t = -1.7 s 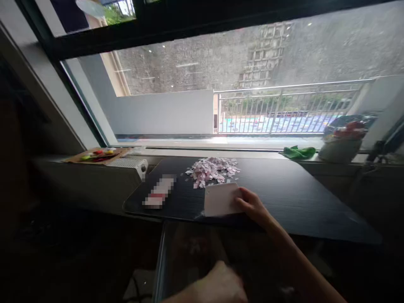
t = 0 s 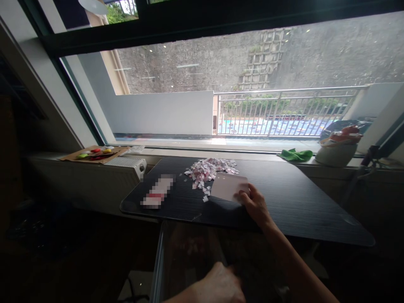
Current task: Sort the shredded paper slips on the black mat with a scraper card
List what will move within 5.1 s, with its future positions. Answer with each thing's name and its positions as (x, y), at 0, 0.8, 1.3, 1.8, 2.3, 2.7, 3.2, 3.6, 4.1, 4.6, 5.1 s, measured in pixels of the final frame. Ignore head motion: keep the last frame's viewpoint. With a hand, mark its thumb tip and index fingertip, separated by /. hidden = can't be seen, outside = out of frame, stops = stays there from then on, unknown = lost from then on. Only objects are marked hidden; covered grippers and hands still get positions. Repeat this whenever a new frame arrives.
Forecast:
pale pink scraper card: (229, 187) (224, 193) (220, 191) (216, 193) (214, 196) (210, 201) (225, 183) (224, 183) (228, 185) stops
right hand: (239, 191)/(238, 187) (235, 192)/(235, 184) (231, 189)/(231, 182) (227, 192)/(226, 184) (225, 195)/(223, 187) (222, 200)/(219, 193) (237, 184)/(237, 179) (235, 186)/(234, 180) (239, 187)/(239, 180) stops

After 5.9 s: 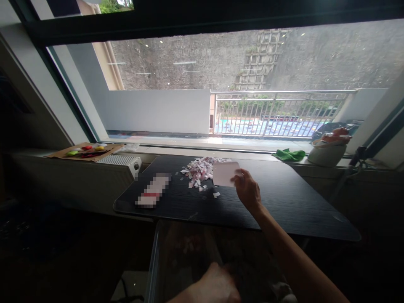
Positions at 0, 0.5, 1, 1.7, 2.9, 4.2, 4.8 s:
pale pink scraper card: (226, 174) (229, 178) (240, 183) (235, 190) (242, 188) (229, 186) (222, 185)
clear plastic divided bin: (208, 263) (210, 263) (212, 264) (213, 265) (203, 275) (219, 263) (217, 265)
right hand: (236, 177)/(233, 171) (241, 181)/(238, 175) (251, 186)/(250, 179) (249, 191)/(246, 184) (257, 191)/(253, 185) (241, 176)/(235, 173) (231, 176)/(229, 173)

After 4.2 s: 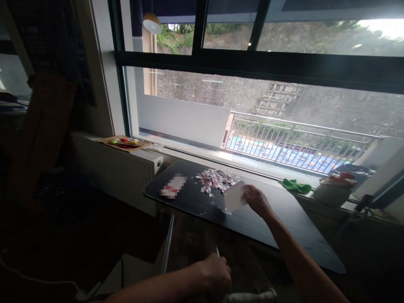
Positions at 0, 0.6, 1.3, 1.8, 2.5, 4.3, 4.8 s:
pale pink scraper card: (235, 197) (229, 195) (243, 203) (245, 204) (243, 199) (221, 203) (227, 210)
left hand: (219, 295)/(219, 293) (216, 299)/(219, 295) (214, 297)/(217, 296) (221, 290)/(215, 294) (221, 292)/(212, 289) outside/(219, 301) unknown
right hand: (247, 191)/(242, 187) (239, 189)/(237, 186) (254, 200)/(254, 191) (257, 202)/(257, 194) (252, 203)/(253, 202) (232, 207)/(233, 205) (237, 216)/(238, 215)

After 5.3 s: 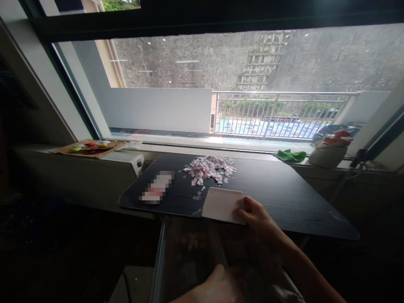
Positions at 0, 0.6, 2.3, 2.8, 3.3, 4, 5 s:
pale pink scraper card: (223, 205) (218, 190) (213, 196) (217, 198) (210, 201) (245, 181) (234, 177)
right hand: (236, 210)/(237, 207) (230, 196)/(232, 194) (225, 201)/(228, 199) (227, 204)/(230, 202) (223, 206)/(226, 205) (253, 185)/(255, 182) (242, 181)/(243, 176)

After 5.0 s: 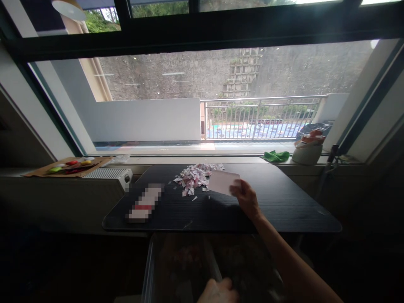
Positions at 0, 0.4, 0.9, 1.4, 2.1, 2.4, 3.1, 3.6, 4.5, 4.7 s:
pale pink scraper card: (224, 183) (227, 186) (226, 189) (225, 184) (219, 186) (220, 187) (214, 185) (230, 185) (236, 196) (234, 201)
right hand: (232, 187)/(233, 181) (236, 188)/(236, 182) (237, 190)/(236, 185) (234, 184)/(233, 180) (229, 184)/(228, 181) (229, 185)/(228, 181) (223, 185)/(222, 179) (241, 185)/(239, 181) (246, 198)/(245, 194) (245, 202)/(244, 199)

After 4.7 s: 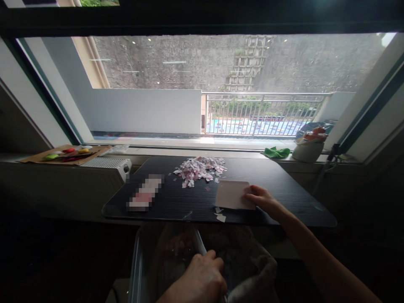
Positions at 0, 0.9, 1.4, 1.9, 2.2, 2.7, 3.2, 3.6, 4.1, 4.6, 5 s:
pale pink scraper card: (234, 194) (236, 206) (237, 200) (209, 193) (209, 197) (203, 207) (214, 196) (238, 175) (233, 176) (231, 177) (230, 172)
clear plastic divided bin: (202, 260) (203, 261) (207, 263) (215, 263) (215, 263) (217, 264) (217, 265) (215, 264) stops
left hand: (223, 295)/(215, 301) (223, 297)/outside outside (253, 297)/outside (249, 296)/outside (246, 302)/(241, 302) outside outside outside stops
right hand: (244, 196)/(243, 193) (247, 206)/(246, 202) (246, 199)/(245, 195) (220, 196)/(219, 193) (218, 198)/(218, 194) (213, 207)/(212, 202) (227, 196)/(225, 192) (246, 179)/(246, 175) (242, 178)/(242, 175) (243, 179)/(242, 177) (238, 175)/(238, 173)

